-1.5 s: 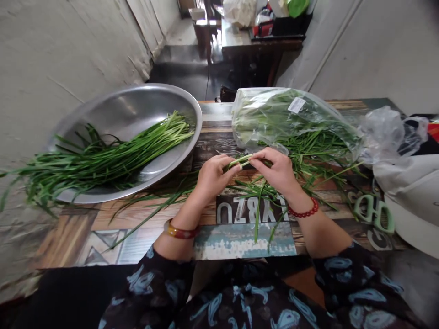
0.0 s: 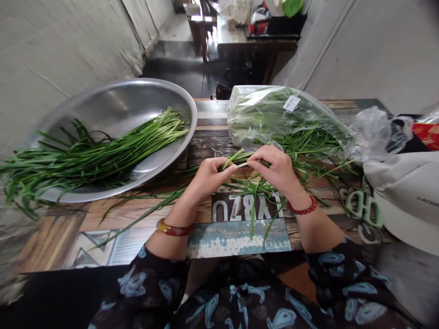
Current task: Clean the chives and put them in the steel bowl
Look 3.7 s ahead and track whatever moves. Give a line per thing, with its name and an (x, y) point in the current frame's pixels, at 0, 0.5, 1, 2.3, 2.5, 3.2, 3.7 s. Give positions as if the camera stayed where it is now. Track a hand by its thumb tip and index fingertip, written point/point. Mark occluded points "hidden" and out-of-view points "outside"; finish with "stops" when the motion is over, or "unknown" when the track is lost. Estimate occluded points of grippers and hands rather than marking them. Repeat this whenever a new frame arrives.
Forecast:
left hand: (238, 168)/(231, 177) (239, 168)/(231, 177) (240, 169)/(239, 171) (238, 164)/(231, 176) (241, 167)/(237, 178) (241, 169)/(235, 178) (238, 168)/(231, 176)
right hand: (247, 162)/(249, 167) (270, 140)/(268, 149) (246, 161)/(245, 158) (262, 155)/(264, 160) (251, 160)/(248, 152) (254, 152)/(248, 155) (255, 148)/(255, 155)

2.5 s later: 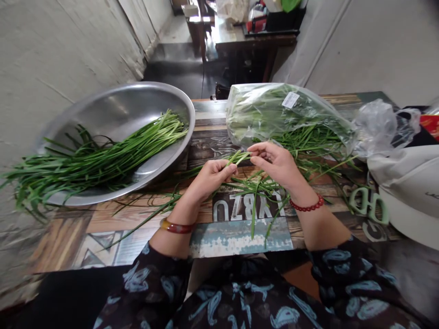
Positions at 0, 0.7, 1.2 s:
right hand: (250, 159)/(247, 151) (252, 151)/(247, 154) (253, 147)/(254, 154)

